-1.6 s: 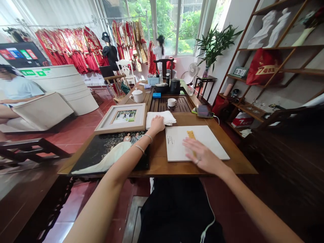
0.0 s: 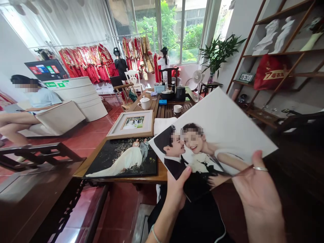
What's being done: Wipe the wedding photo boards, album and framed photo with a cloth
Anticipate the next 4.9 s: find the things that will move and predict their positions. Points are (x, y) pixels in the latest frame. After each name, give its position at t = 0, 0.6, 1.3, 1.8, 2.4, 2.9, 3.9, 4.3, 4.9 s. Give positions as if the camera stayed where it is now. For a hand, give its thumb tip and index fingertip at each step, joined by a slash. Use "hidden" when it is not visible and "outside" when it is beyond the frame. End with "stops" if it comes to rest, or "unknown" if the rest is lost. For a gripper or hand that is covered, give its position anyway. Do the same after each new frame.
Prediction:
white cleaning cloth: (163, 125) (163, 125) (163, 125) (163, 125) (163, 125) (163, 125) (136, 158) (131, 160) (125, 158)
white wedding portrait board: (212, 144) (139, 162) (125, 157) (133, 168) (169, 175) (197, 171) (194, 138) (182, 128) (180, 125)
dark wedding photo board: (123, 158) (123, 158) (123, 158) (165, 160) (138, 153) (159, 160) (191, 152) (180, 140) (179, 136)
left hand: (189, 166)/(181, 155) (125, 164)/(120, 164) (114, 154)/(104, 160) (120, 164)/(107, 171) (150, 165)/(138, 165) (163, 141)/(160, 142) (131, 169)/(134, 160) (124, 171)/(131, 163) (119, 171)/(127, 161)

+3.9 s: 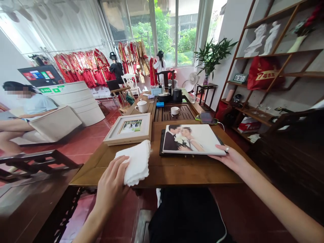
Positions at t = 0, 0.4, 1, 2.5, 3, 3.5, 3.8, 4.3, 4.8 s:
white cleaning cloth: (134, 162) (129, 165) (123, 163) (118, 163) stops
white wedding portrait board: (192, 139) (180, 130) (178, 126) stops
dark wedding photo board: (190, 154) (179, 141) (178, 137) stops
framed garden wedding photo: (131, 127) (131, 127) (131, 127) (131, 127) (130, 126) (130, 126) (128, 123) (171, 145) (187, 170)
left hand: (129, 174)/(132, 164) (123, 177)/(129, 167) (117, 177)/(126, 165) (115, 135)/(111, 140) unknown
right hand: (215, 146)/(213, 142) (199, 136)/(198, 133) (194, 130)/(195, 133) (180, 136)/(180, 128) (170, 134)/(168, 130) (143, 134)/(147, 133) (148, 127)/(149, 131) (212, 163)/(212, 166) (233, 196)/(228, 202)

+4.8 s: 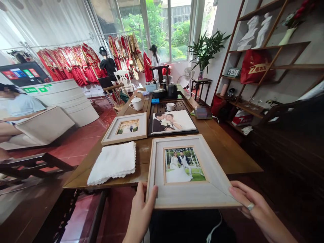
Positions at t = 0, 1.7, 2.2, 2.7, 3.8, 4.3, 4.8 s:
white cleaning cloth: (114, 163) (114, 163) (114, 163) (122, 157) (171, 147) (175, 150) (176, 148)
framed garden wedding photo: (184, 165) (181, 154) (180, 167) stops
left hand: (156, 185)/(153, 191) (153, 170)/(154, 175) (100, 166)/(95, 168) (112, 159)/(107, 162) (158, 135)/(159, 140) (165, 143)/(153, 133) (167, 136)/(171, 131)
right hand: (228, 187)/(224, 192) (215, 169)/(223, 173) (231, 170)/(234, 171) (229, 169)/(233, 166) (184, 150)/(185, 138) (192, 148)/(188, 145) (192, 143)/(183, 138)

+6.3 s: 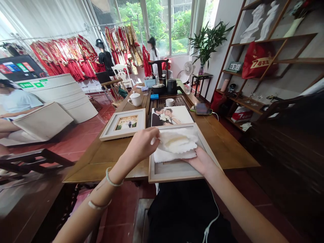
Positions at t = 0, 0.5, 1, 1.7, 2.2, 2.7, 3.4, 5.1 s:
white cleaning cloth: (175, 144) (172, 139) (175, 146) (173, 149) (175, 145) (182, 143) (181, 144) (253, 131)
framed garden wedding photo: (179, 161) (179, 161) (179, 161) (179, 161) (179, 161) (179, 161) (179, 161) (180, 149)
left hand: (157, 140)/(160, 141) (156, 136)/(165, 132) (159, 149)/(164, 145) (160, 164)/(158, 160) (168, 154)/(170, 154) (181, 141)/(179, 144) (182, 149)/(188, 149) (156, 143)/(160, 137)
right hand: (186, 142)/(183, 136) (170, 140)/(175, 146) (181, 156)/(168, 158) (184, 160)/(181, 163) (212, 155)/(206, 154) (195, 160)/(191, 156) (210, 164)/(210, 156) (242, 141)/(253, 130)

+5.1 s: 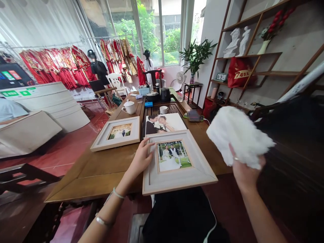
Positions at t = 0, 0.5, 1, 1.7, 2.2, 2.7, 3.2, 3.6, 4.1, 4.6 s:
white cleaning cloth: (239, 137) (188, 141) (192, 170) (180, 134) (186, 171) (189, 159) (178, 145) (195, 187) (193, 155) (184, 157)
framed garden wedding photo: (174, 157) (175, 158) (175, 158) (175, 157) (175, 157) (179, 160) (180, 160) (177, 160) stops
left hand: (150, 152)/(154, 145) (149, 154)/(157, 146) (149, 153)/(156, 145) (150, 153)/(157, 145) (152, 153)/(157, 144) (154, 158)/(159, 146) (154, 156)/(158, 145) (153, 156)/(158, 145) (152, 156)/(158, 147) (151, 156)/(159, 150)
right hand: (231, 146)/(240, 136) (189, 148)/(182, 135) (194, 181)/(182, 167) (184, 143)/(176, 132) (192, 181)/(178, 169) (196, 169)/(184, 160) (185, 155)/(171, 146) (203, 200)/(185, 182) (200, 163)/(189, 154) (191, 166)/(177, 154)

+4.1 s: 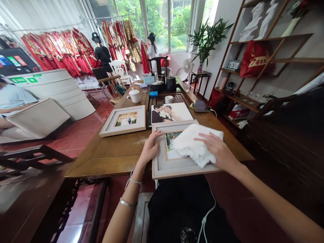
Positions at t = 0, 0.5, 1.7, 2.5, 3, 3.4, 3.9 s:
white cleaning cloth: (198, 144) (189, 145) (185, 139) (190, 139) (173, 133) (184, 150) (213, 164)
right hand: (204, 151)/(193, 143) (195, 154)/(182, 142) (190, 151)/(178, 137) (198, 147)/(183, 136) (178, 144)/(163, 134) (192, 161)/(174, 150) (226, 174)/(199, 163)

